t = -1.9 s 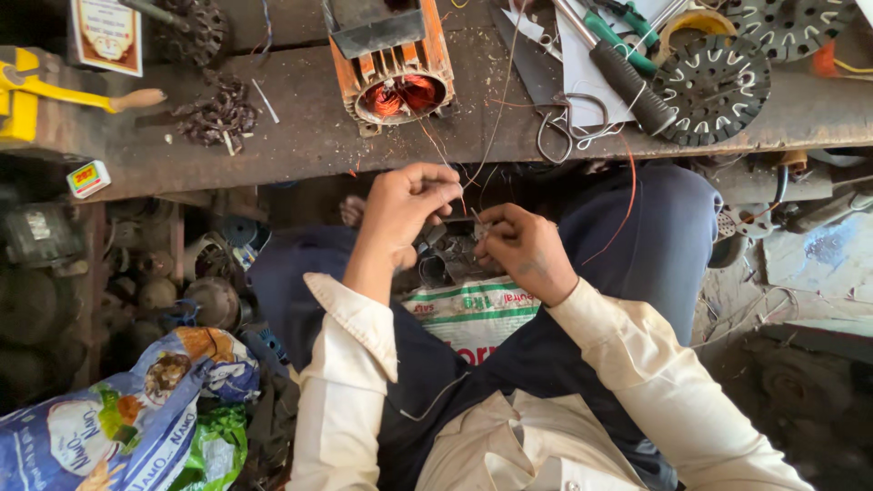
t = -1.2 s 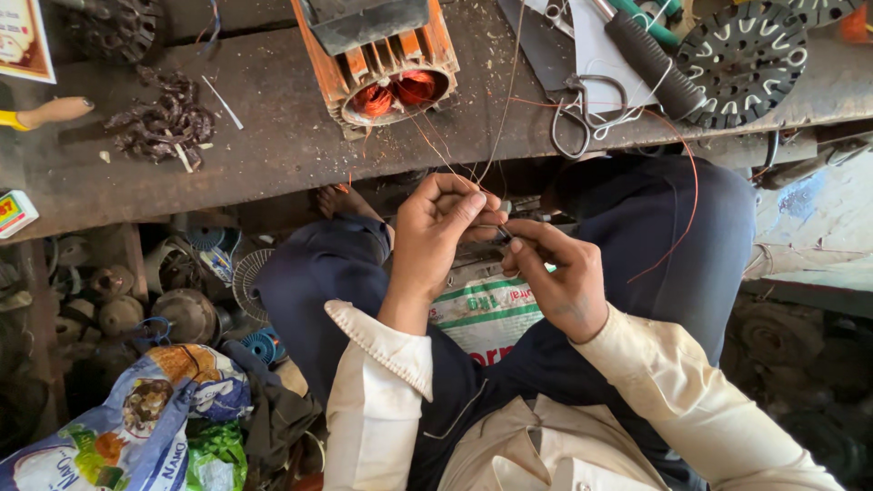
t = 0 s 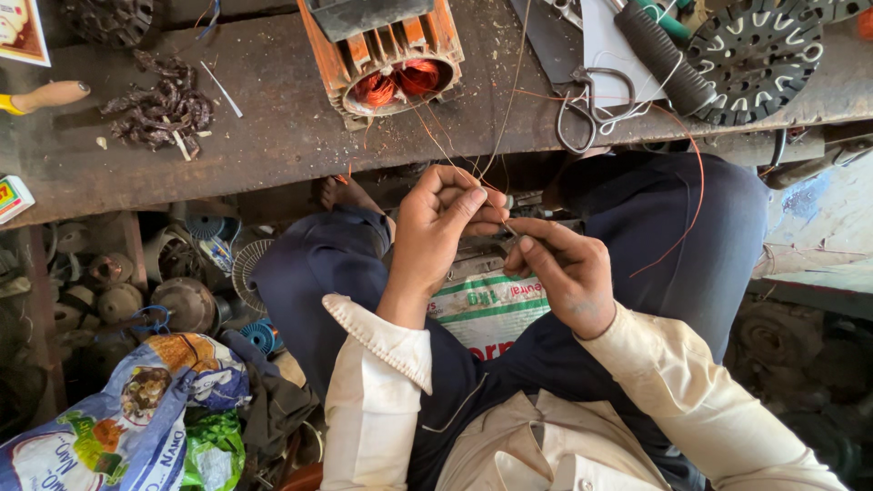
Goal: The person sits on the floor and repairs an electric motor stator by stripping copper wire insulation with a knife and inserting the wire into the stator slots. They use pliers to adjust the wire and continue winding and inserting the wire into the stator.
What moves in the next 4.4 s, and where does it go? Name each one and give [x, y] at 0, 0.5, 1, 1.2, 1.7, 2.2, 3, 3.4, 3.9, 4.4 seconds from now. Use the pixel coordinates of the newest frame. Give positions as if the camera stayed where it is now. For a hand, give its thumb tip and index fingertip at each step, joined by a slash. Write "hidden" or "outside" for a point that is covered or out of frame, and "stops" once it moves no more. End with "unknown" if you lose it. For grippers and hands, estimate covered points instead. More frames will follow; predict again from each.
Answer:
small metal knife blade: [510, 229] [498, 217] [485, 209] [479, 202] hidden hidden [470, 204] [470, 209] [473, 219] [498, 143]
thin copper lead wire: [453, 166] [454, 167] [447, 166] [450, 163] [448, 166] [437, 172] [448, 154] [444, 161] [452, 159] [454, 132]
thin red wire: [697, 153] [697, 153] [697, 153] [697, 153] [697, 153] [697, 153] [697, 153] [697, 153] [697, 153] [670, 112]
left hand: [476, 189]/[473, 187] [479, 192]/[475, 188] [478, 195]/[477, 189] [465, 184]/[470, 177] [461, 177]/[468, 176] [474, 187]/[479, 172] [467, 164]/[458, 160] [419, 118]/[418, 120] [410, 107]/[420, 108] [429, 113]/[424, 106]
right hand: [526, 242]/[510, 224] [512, 224]/[516, 209] [496, 208]/[497, 198] [487, 212]/[496, 201] [472, 193]/[483, 184] [498, 198]/[491, 189] [478, 218]/[481, 202] [481, 218]/[482, 222] [490, 211]/[496, 219] [488, 161]/[477, 128]

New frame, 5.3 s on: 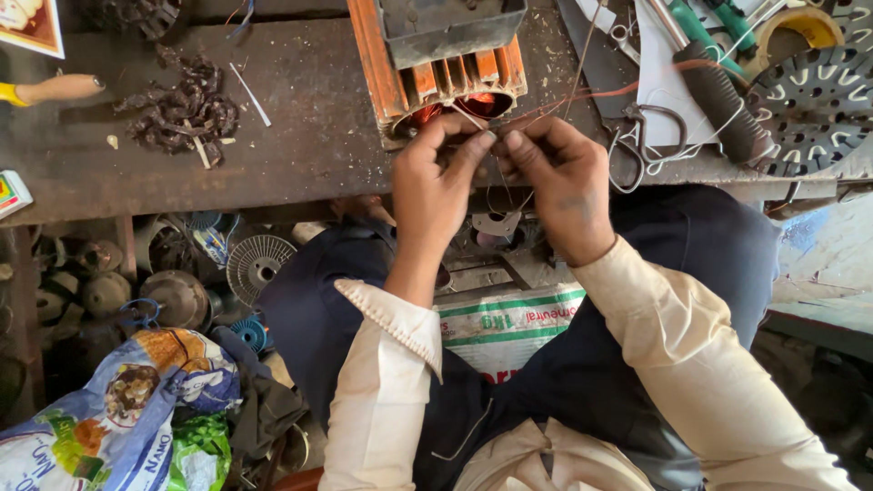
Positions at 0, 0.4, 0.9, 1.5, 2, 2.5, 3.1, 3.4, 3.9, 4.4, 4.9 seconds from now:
thin copper lead wire: [488, 131] [487, 132] [494, 136] [496, 131] [497, 135] [499, 140] stops
thin red wire: [709, 63] [746, 73] [757, 70] [758, 70] [701, 211] [789, 163] [783, 173] [780, 161] [765, 193] [767, 181] [766, 176]
right hand: [512, 138]/[506, 138] [530, 134]/[518, 137] [554, 130]/[538, 126] [523, 142]/[534, 118] [520, 149]/[525, 120] [516, 156]/[519, 135] [524, 147]/[526, 137] [523, 140]/[511, 152] [533, 188]/[541, 192] [525, 155]/[520, 141] [524, 152]/[521, 152]

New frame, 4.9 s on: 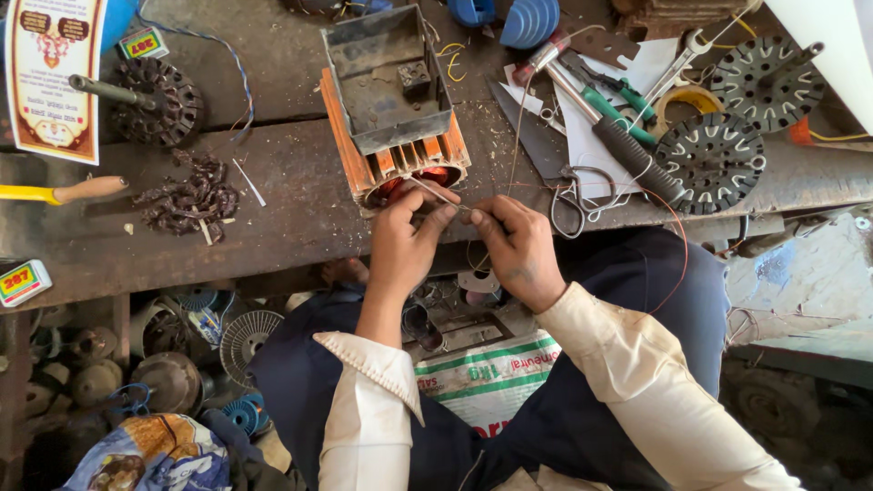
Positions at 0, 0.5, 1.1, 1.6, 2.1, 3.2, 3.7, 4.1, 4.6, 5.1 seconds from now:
thin red wire: [675, 218] [671, 223] [667, 230] [671, 236] [695, 233] [740, 206] [789, 213] [836, 203] [830, 219] [769, 222]
left hand: [453, 207]/[452, 200] [450, 204]/[452, 204] [450, 204]/[451, 203] [454, 201]/[455, 201] [453, 202]/[455, 196] [464, 200]/[463, 182] [468, 201]/[467, 186] [466, 202]/[463, 186] stops
right hand: [475, 215]/[474, 215] [472, 235]/[470, 228] [477, 234]/[469, 229] [476, 232]/[470, 228] [490, 203]/[496, 204] [489, 208]/[490, 202] [490, 213]/[495, 214] [481, 228]/[496, 233] [480, 230]/[487, 230] [564, 204]/[575, 194]

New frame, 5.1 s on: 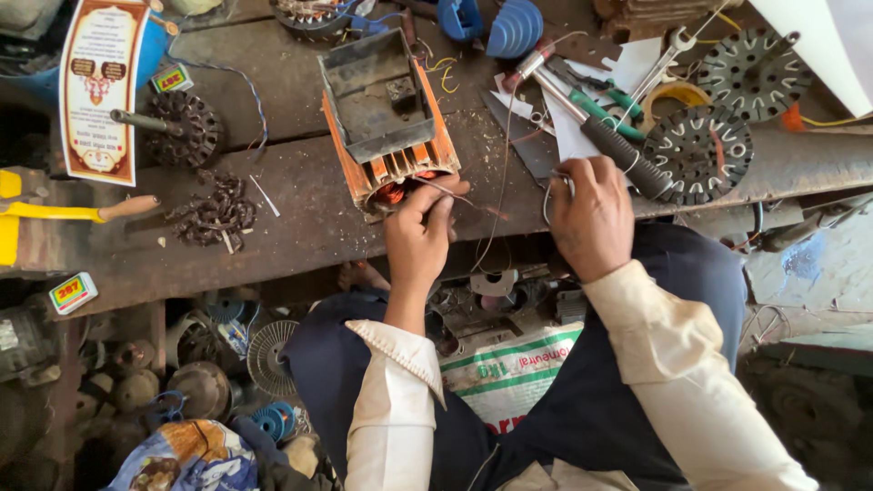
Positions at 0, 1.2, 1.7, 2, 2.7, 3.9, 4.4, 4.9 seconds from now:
large metal scissors: [550, 177] [491, 252] [507, 241] [529, 155] [530, 145] stops
thin copper lead wire: [467, 202] [454, 184] [449, 189] [441, 195] [452, 184] [447, 187] stops
left hand: [449, 201]/[454, 182] [463, 185]/[457, 177] [456, 193]/[451, 178] [427, 196]/[433, 185] [461, 197]/[448, 171] [448, 204]/[442, 195] [433, 204]/[423, 172] [436, 205]/[428, 176]
right hand: [552, 188]/[561, 178] [489, 310]/[484, 257] [496, 287]/[498, 240] [534, 188]/[546, 149] [479, 187]/[468, 170] [458, 197]/[463, 186] [449, 193]/[450, 179] [452, 196]/[455, 184]

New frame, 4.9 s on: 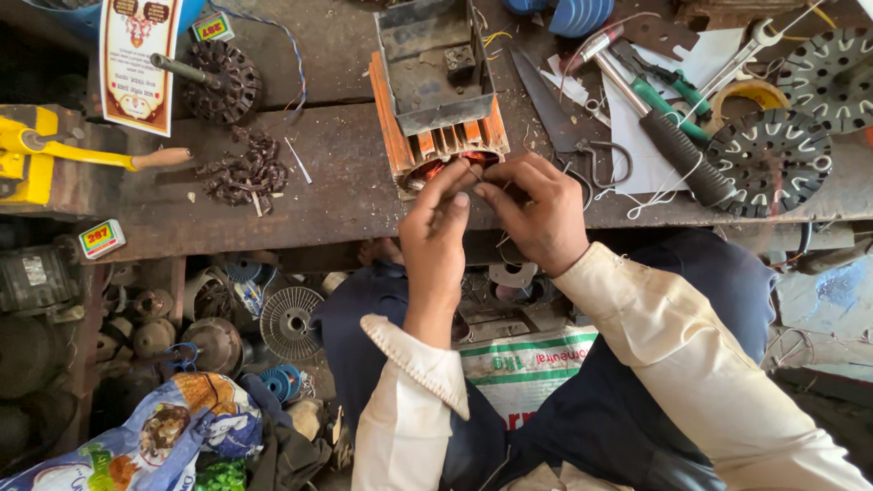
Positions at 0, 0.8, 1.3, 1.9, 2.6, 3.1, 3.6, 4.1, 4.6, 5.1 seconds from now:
orange motor stator: [439, 101] [439, 101] [439, 101] [439, 101] [439, 101] [439, 101] [434, 91] [435, 83] [436, 102] [437, 119]
long copper wire strand: hidden hidden hidden hidden [395, 221] [354, 192] stops
left hand: [465, 197]/[461, 164] [462, 186]/[460, 162] [460, 180]/[461, 152] [459, 205]/[468, 164] [418, 305]/[412, 304] [404, 349]/[415, 354] [459, 158]/[473, 143] [459, 146]/[466, 142] [466, 147]/[475, 138] [426, 219]/[420, 213]
right hand: [484, 189]/[489, 178] [474, 181]/[477, 168] [475, 180]/[482, 169] [496, 168]/[495, 157] [470, 183]/[487, 165] [489, 156]/[504, 125] [481, 167]/[498, 150] [485, 160]/[493, 145] [488, 169]/[490, 157] [544, 189]/[541, 173]

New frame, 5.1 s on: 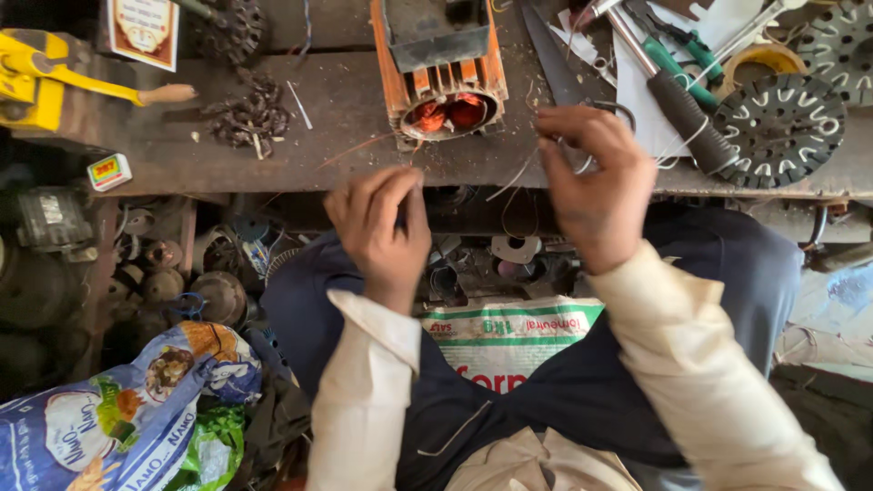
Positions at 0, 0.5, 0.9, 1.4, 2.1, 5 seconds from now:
orange motor stator: [439, 57] [439, 57] [439, 57] [439, 57] [439, 57] outside
long copper wire strand: [357, 147] [357, 147] [357, 147] [357, 147] [431, 154] hidden
long copper wire strand: hidden hidden [443, 200] [449, 223] [458, 257] [424, 93]
left hand: [421, 169]/[413, 162] [459, 182]/[455, 159] [446, 233]/[464, 222] [553, 393]/[576, 405] [434, 182]/[442, 178] outside
right hand: [547, 143]/[544, 125] [531, 151]/[527, 138] [509, 164]/[505, 154] [456, 189]/[453, 197] [472, 335]/[459, 330] [425, 171]/[427, 156]

